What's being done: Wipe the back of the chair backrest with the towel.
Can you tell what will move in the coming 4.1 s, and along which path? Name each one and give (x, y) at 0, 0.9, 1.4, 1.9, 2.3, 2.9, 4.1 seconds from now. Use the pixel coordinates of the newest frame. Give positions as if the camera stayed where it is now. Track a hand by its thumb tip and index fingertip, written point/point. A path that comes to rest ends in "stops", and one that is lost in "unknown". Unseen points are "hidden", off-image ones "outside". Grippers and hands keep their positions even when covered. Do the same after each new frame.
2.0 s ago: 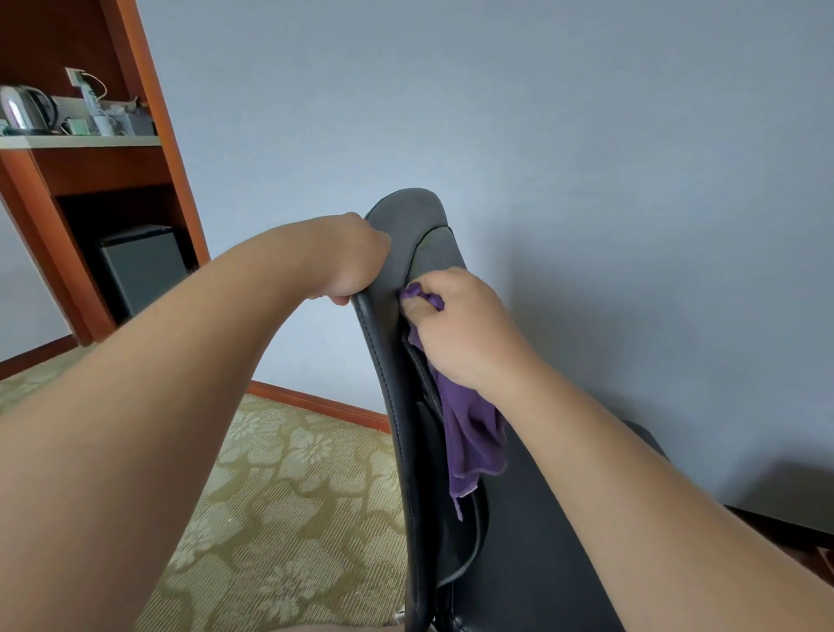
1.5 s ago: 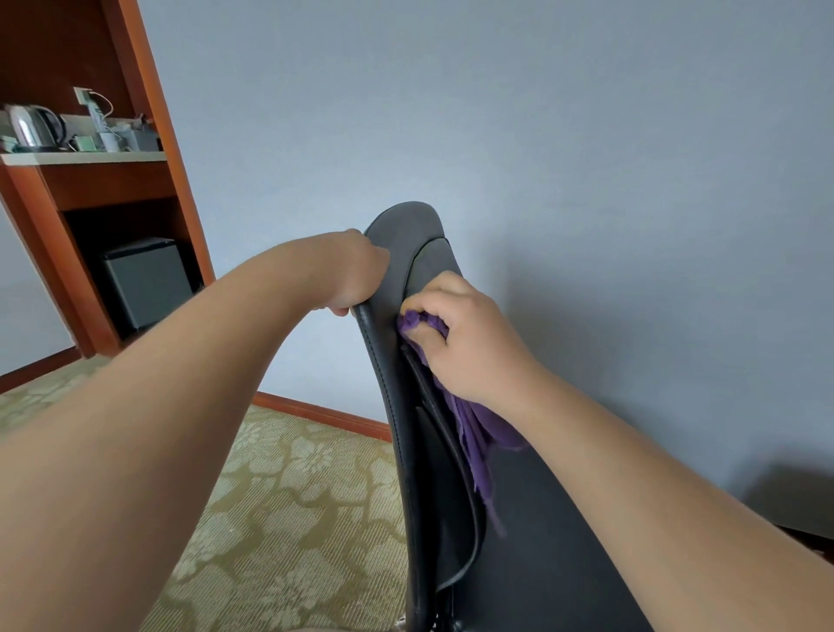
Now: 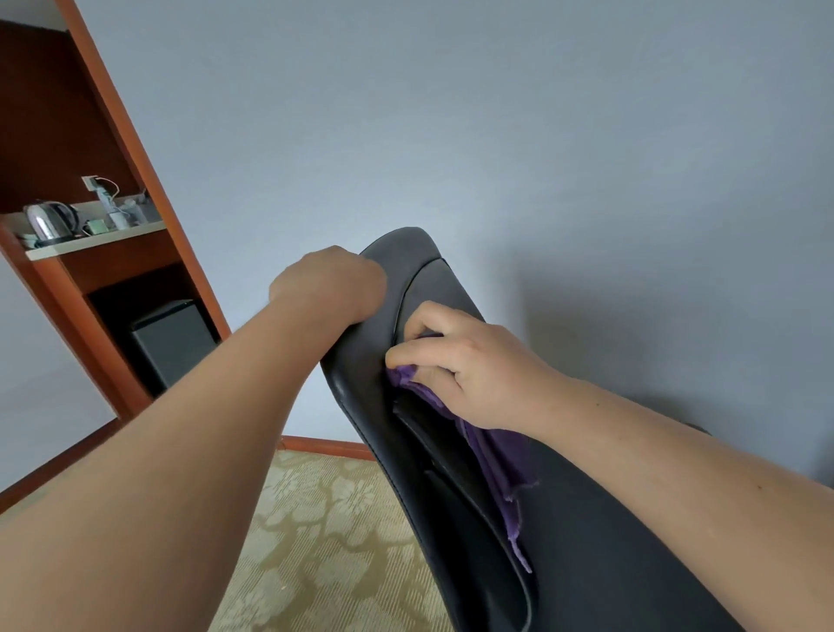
purple towel: (489, 450) (466, 384) (470, 402) (492, 481) (476, 405) (469, 383) (478, 457)
black leather swivel chair: (456, 482) (443, 456) (449, 469) (452, 474) (442, 447) (446, 443) (450, 484)
right hand: (417, 360)/(391, 363) (393, 307)/(396, 321) (400, 311)/(412, 322) (403, 367)/(396, 367) (400, 309)/(391, 306) (405, 306)/(410, 323) (398, 323)/(400, 331)

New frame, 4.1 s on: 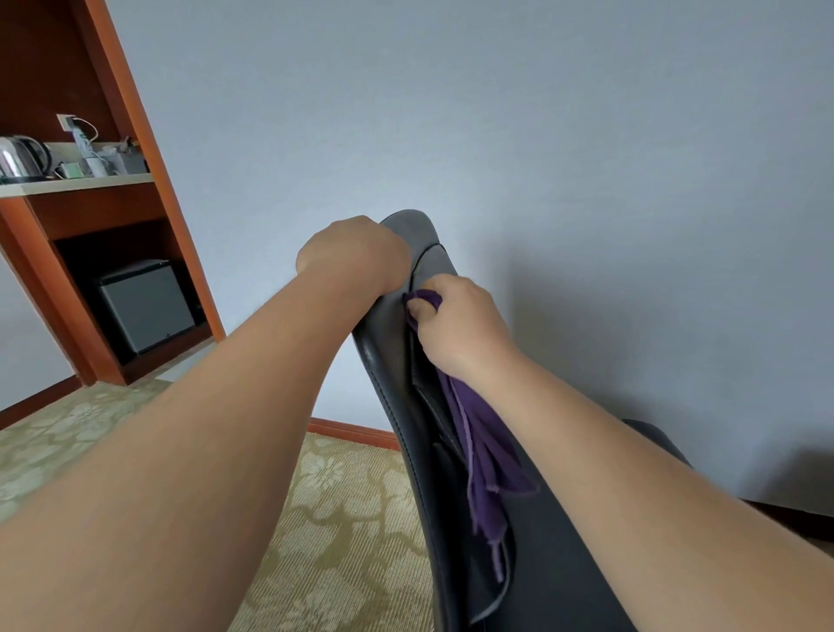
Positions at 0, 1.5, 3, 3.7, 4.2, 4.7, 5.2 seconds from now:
purple towel: (477, 427) (528, 552) (472, 345) (485, 375) (472, 343) (460, 311) (468, 333)
black leather swivel chair: (450, 450) (477, 523) (447, 402) (455, 419) (444, 412) (431, 391) (440, 396)
left hand: (369, 253)/(372, 264) (390, 270)/(391, 276) (383, 238)/(388, 251) (384, 239)/(379, 245) (375, 238)/(375, 252) stops
right hand: (414, 296)/(414, 304) (470, 407)/(447, 398) (413, 266)/(408, 264) (419, 292)/(412, 297) (411, 274)/(411, 276) (416, 248)/(414, 254) (417, 259)/(413, 264)

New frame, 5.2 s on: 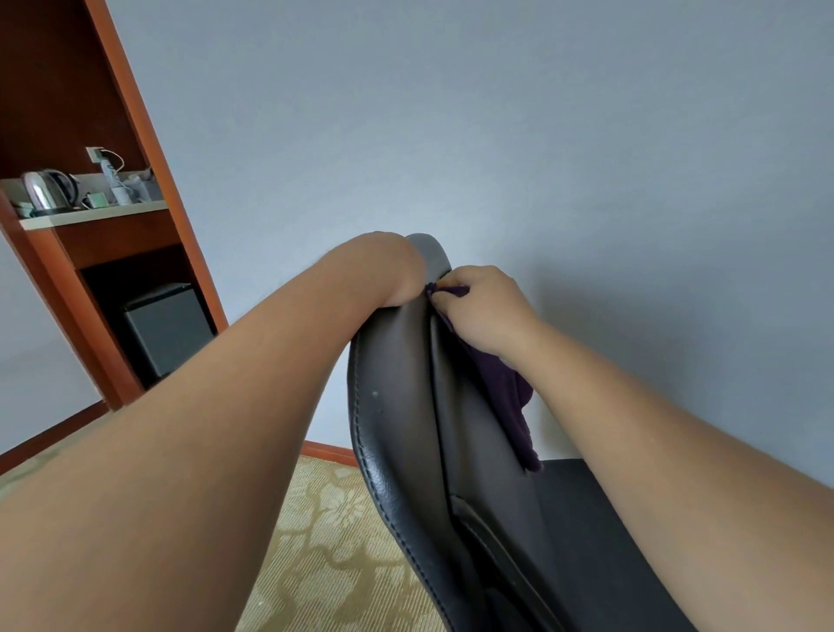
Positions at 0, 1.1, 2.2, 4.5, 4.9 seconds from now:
purple towel: (503, 381) (493, 355) (492, 376) hidden hidden
black leather swivel chair: (472, 476) (461, 453) (469, 465) outside outside
left hand: (386, 269)/(388, 288) (389, 264)/(388, 285) (383, 266)/(385, 287) (670, 333)/(608, 311) outside
right hand: (437, 291)/(431, 297) (437, 273)/(441, 279) (441, 289)/(430, 297) unknown

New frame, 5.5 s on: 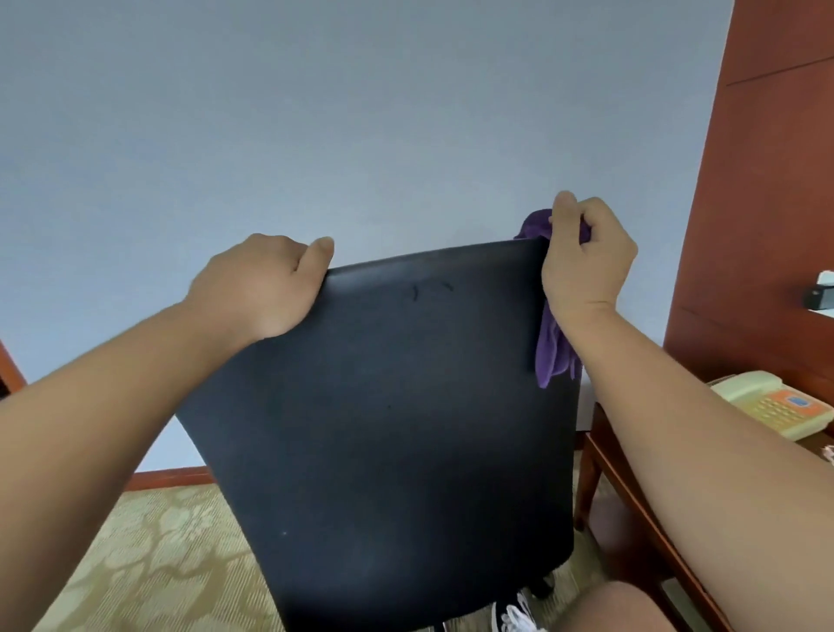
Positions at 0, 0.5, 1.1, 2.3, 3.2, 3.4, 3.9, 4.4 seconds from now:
purple towel: (550, 319) (511, 308) (575, 285) (500, 302) (515, 302) (533, 312) (518, 284) (585, 295)
black leather swivel chair: (397, 443) (400, 426) (418, 411) (402, 450) (445, 448) (458, 443) (494, 453) (505, 428)
left hand: (326, 239)/(286, 294) (346, 234)/(312, 292) (392, 234)/(356, 289) (284, 277)/(311, 330) (412, 297)/(429, 352) (454, 320)/(495, 333) (513, 340)/(527, 321) (525, 377)/(554, 310)
right hand: (572, 197)/(562, 241) (417, 242)/(411, 256) (595, 217)/(576, 219) (496, 205)/(472, 214) (519, 223)/(496, 224) (540, 226)/(516, 226) (547, 287)/(527, 298) (567, 332)/(614, 296)

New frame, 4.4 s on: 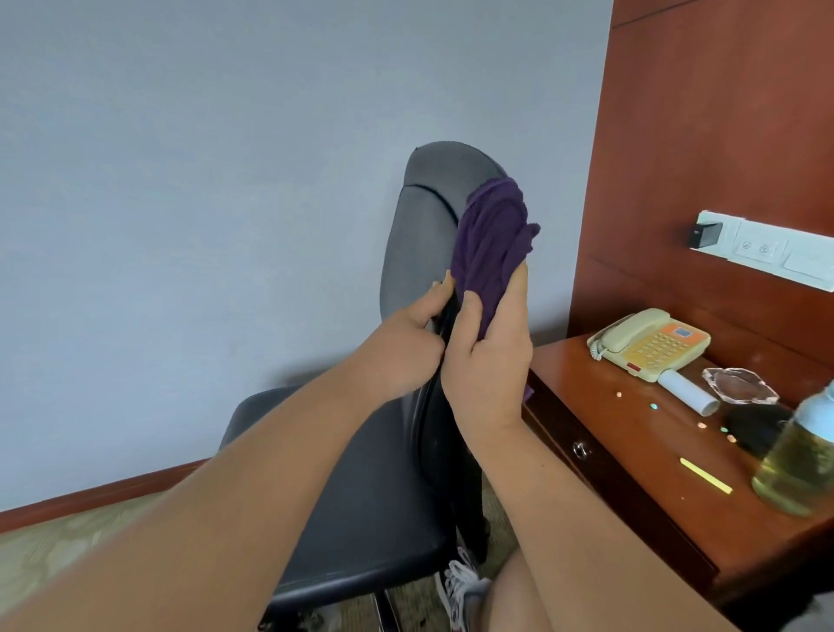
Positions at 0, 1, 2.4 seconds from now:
purple towel: (490, 248) (508, 233) (517, 327)
black leather swivel chair: (414, 410) (434, 397) hidden
left hand: (434, 348)/(459, 268) (460, 338)/(482, 262) unknown
right hand: (474, 293)/(520, 246) (534, 237)/(520, 242) (534, 267)/(524, 254)

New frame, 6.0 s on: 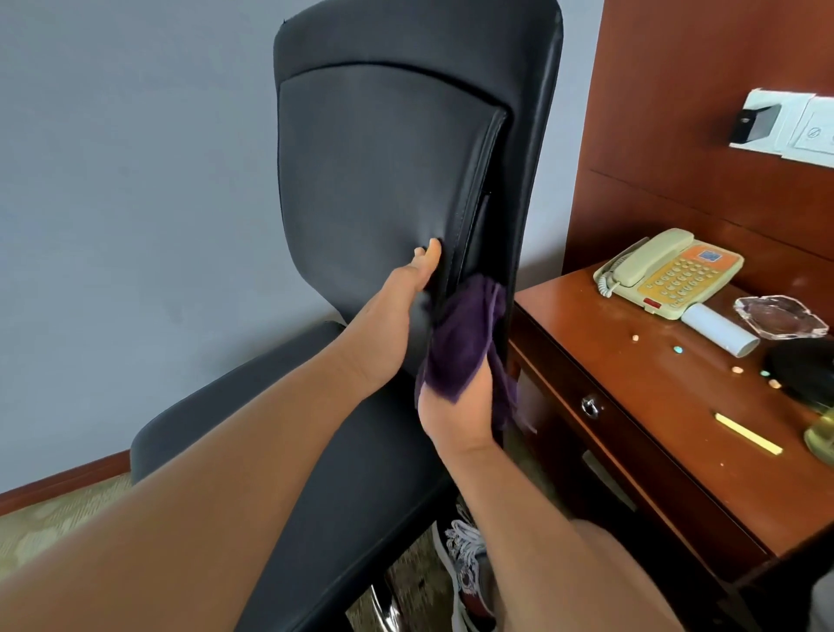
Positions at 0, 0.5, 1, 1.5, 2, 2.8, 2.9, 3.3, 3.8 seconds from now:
purple towel: hidden (532, 333) (504, 413) (464, 425) (304, 523) (384, 376) (394, 382) (322, 490) (422, 444)
black leather swivel chair: (371, 293) (367, 305) (369, 346) (372, 367) (375, 372) (357, 349) (358, 349) (371, 362) (366, 361)
left hand: (435, 253)/(442, 251) (414, 289)/(425, 254) (350, 391)/(378, 361) (260, 498)/(265, 461) (249, 537)/(262, 492) (265, 532)/(268, 494) stops

